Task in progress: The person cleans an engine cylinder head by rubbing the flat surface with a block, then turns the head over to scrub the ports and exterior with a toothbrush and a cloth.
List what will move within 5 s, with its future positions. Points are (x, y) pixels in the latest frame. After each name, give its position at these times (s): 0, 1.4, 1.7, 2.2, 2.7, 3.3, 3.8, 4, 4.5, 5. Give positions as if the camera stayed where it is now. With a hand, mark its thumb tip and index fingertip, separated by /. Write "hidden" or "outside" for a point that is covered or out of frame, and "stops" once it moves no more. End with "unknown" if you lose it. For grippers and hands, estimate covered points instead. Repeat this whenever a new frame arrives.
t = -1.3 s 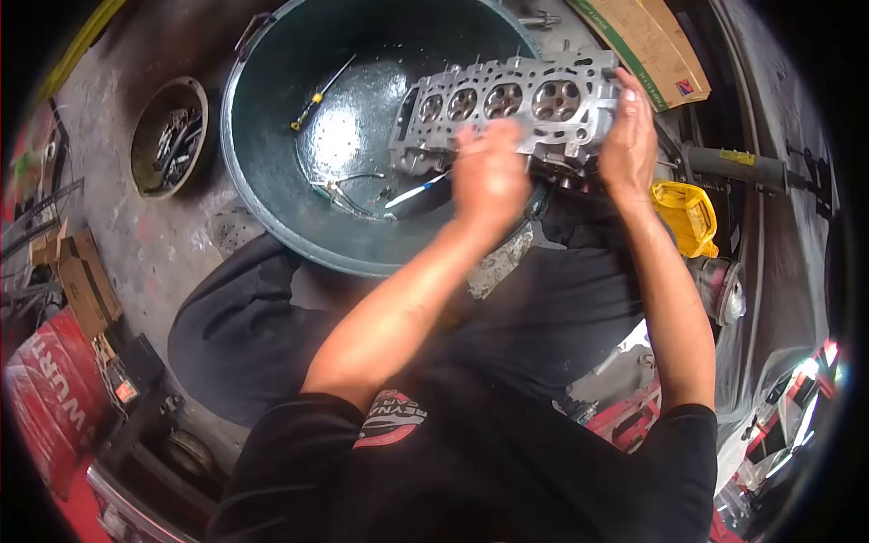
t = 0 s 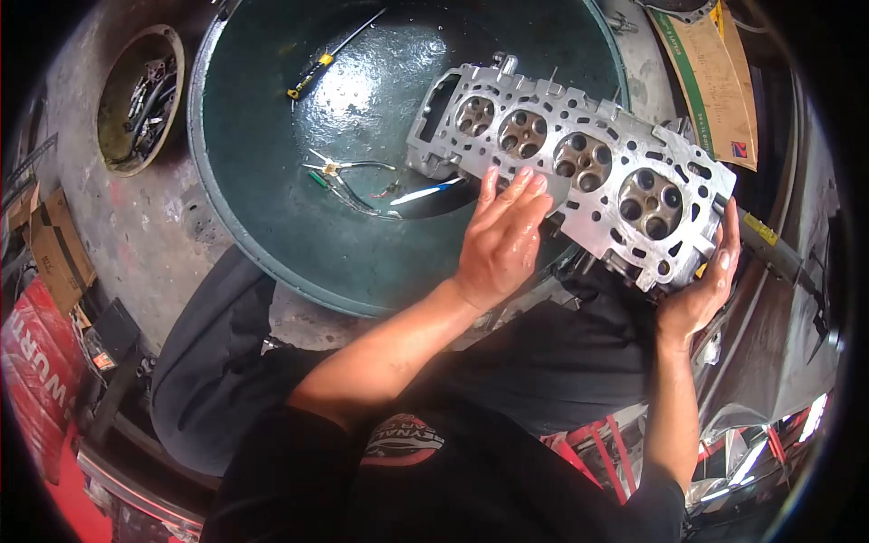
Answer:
small grey sanding block: (546, 191) (552, 154) (563, 146) (486, 84) (510, 85) (545, 116) (582, 154) (598, 173) (616, 222) (579, 95)
left hand: (531, 212)/(549, 196) (543, 176)/(555, 143) (551, 170)/(562, 141) (480, 106)/(491, 95) (510, 104)/(518, 89) (303, 25)/outside (468, 59)/(466, 14) (577, 186)/(609, 161) (581, 237)/(615, 220) (560, 93)/(576, 74)
right hand: (726, 248)/(731, 202) (722, 250)/(732, 204) (722, 247)/(733, 204) (722, 248)/(732, 205) (724, 239)/(737, 198) (516, 135)/(591, 90) (444, 218)/(459, 174) (674, 259)/(705, 233) (725, 194)/(735, 165) (724, 201)/(731, 167)

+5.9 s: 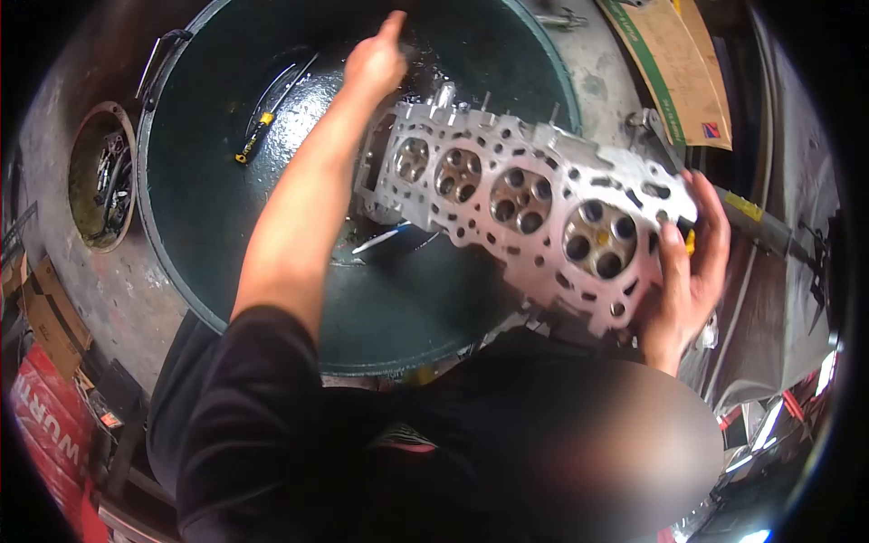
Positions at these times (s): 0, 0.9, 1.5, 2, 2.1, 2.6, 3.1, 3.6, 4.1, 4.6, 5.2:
small grey sanding block: hidden (573, 199) (557, 205) (548, 273) (567, 228) (442, 223) (424, 215) (419, 205) (419, 173) (386, 147) (262, 150)
left hand: (396, 60)/(397, 21) (564, 240)/(585, 211) (549, 247)/(564, 215) (532, 303)/(543, 274) (559, 264)/(572, 233) (436, 233)/(448, 218) (423, 231)/(427, 219) (419, 227)/(425, 204) (422, 198)/(429, 177) (389, 156)/(398, 135) (236, 156)/(232, 145)
right hand: (670, 224)/(697, 180) (674, 226)/(692, 182) (677, 229)/(694, 182) (680, 219)/(693, 174) (680, 223)/(689, 179) (683, 228)/(689, 181) (685, 218)/(687, 174) (686, 221)/(689, 175) (685, 224)/(688, 177) (651, 216)/(701, 163) (382, 181)/(414, 119)

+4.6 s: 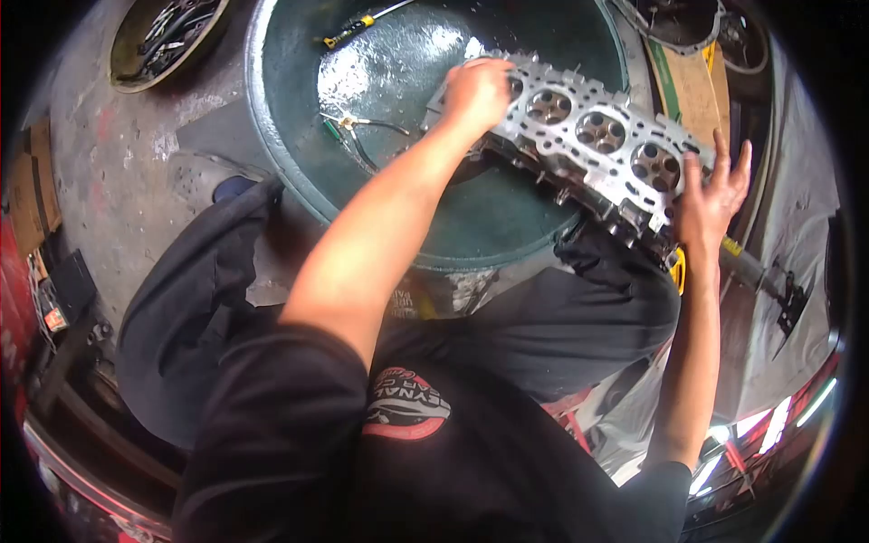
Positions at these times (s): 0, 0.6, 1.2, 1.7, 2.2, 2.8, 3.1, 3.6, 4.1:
small grey sanding block: (500, 68) (401, 23) (474, 93) (458, 109) (490, 52) (581, 156) (693, 218) (641, 203) (562, 145)
left hand: (502, 74)/(511, 64) (375, 16)/(367, 10) (476, 93)/(472, 97) (456, 119)/(455, 114) (487, 49)/(491, 46) (569, 179)/(587, 160) (657, 229)/(684, 221) (617, 223)/(641, 210) (568, 150)/(570, 134)
right hand: (692, 154)/(721, 131) (476, 97)/(521, 60) (528, 193)/(540, 148) (706, 178)/(704, 162) (705, 181)/(708, 169) (723, 185)/(703, 161) (719, 193)/(697, 166) (727, 188)/(703, 161) (727, 188)/(706, 162)

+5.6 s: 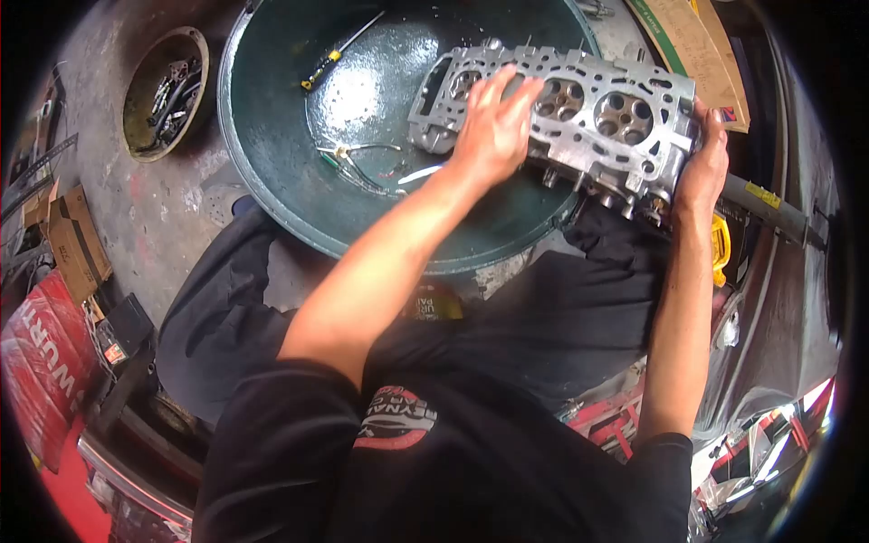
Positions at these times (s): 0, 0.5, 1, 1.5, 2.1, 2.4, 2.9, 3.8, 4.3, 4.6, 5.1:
small grey sanding block: (519, 88) (510, 113) (515, 123) (533, 125) (493, 115) (439, 113) (353, 65) (408, 55) (661, 101) (673, 94) (565, 56)
left hand: (526, 114)/(542, 87) (504, 144)/(523, 118) (508, 154)/(519, 126) (527, 156)/(538, 127) (491, 131)/(499, 112) (434, 123)/(437, 112) (339, 64)/(341, 50) (397, 65)/(394, 44) (653, 131)/(677, 110) (655, 133)/(679, 117) (565, 74)/(574, 55)
right hand: (716, 114)/(690, 98) (714, 112)/(686, 99) (711, 107)/(688, 95) (711, 110)/(689, 100) (710, 110)/(687, 98) (693, 96)/(703, 71) (495, 110)/(531, 56) (523, 127)/(549, 74) (709, 107)/(684, 101) (707, 108)/(685, 101) (717, 106)/(693, 103)

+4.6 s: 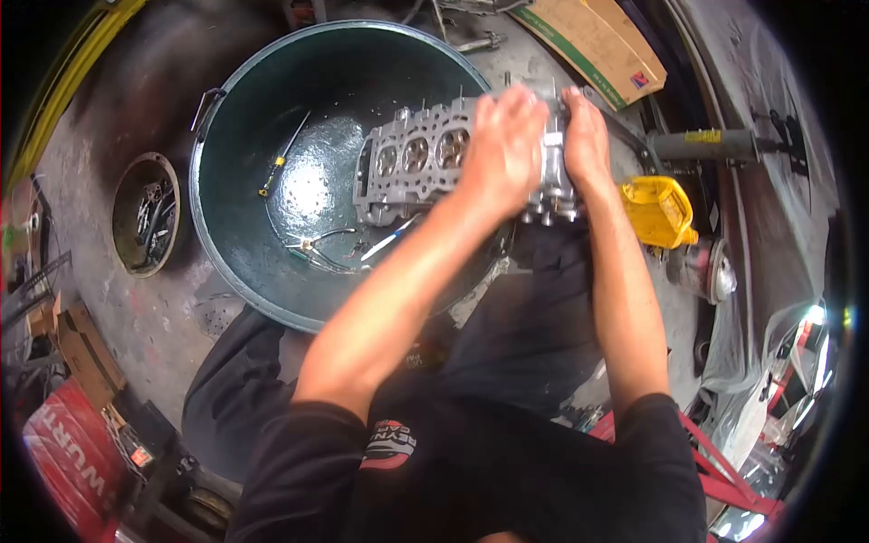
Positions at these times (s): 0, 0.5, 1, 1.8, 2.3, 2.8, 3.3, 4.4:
small grey sanding block: (530, 100) (448, 108) (483, 125) (487, 107) (488, 96) (412, 126) (433, 118) (416, 130)
left hand: (527, 142)/(543, 117) (452, 124)/(455, 104) (479, 161)/(492, 133) (475, 138)/(492, 110) (487, 135)/(497, 103) (414, 140)/(423, 123) (442, 141)/(443, 117) (417, 150)/(422, 133)
right hand: (574, 92)/(560, 95) (583, 84)/(571, 93) (582, 84)/(563, 93) (576, 85)/(558, 95) (583, 89)/(570, 95) (583, 86)/(567, 95) (590, 88)/(583, 90) (588, 88)/(564, 92)

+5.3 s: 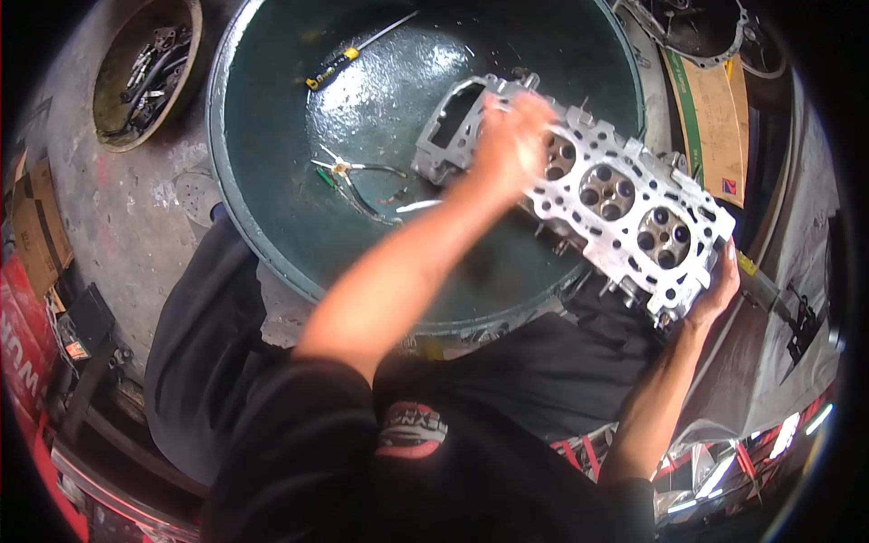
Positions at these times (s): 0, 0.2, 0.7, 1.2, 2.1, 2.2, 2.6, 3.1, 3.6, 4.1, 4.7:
small grey sanding block: (538, 106) (525, 96) (447, 107) (420, 144) (532, 145) (533, 140) (512, 157) (537, 127) (477, 120) (461, 159) (577, 170)
left hand: (525, 129)/(540, 111) (520, 120)/(528, 99) (440, 118)/(447, 105) (407, 154)/(411, 140) (520, 171)/(539, 147) (519, 167)/(539, 145) (503, 179)/(519, 157) (532, 145)/(546, 129) (470, 135)/(484, 118) (462, 174)/(470, 153) (566, 194)/(586, 174)
right hand: (729, 252)/(719, 225) (730, 248)/(716, 219) (732, 246)/(718, 221) (730, 236)/(721, 211) (727, 229)/(709, 210) (728, 231)/(711, 213) (731, 233)/(715, 209) (731, 236)/(712, 217) stops

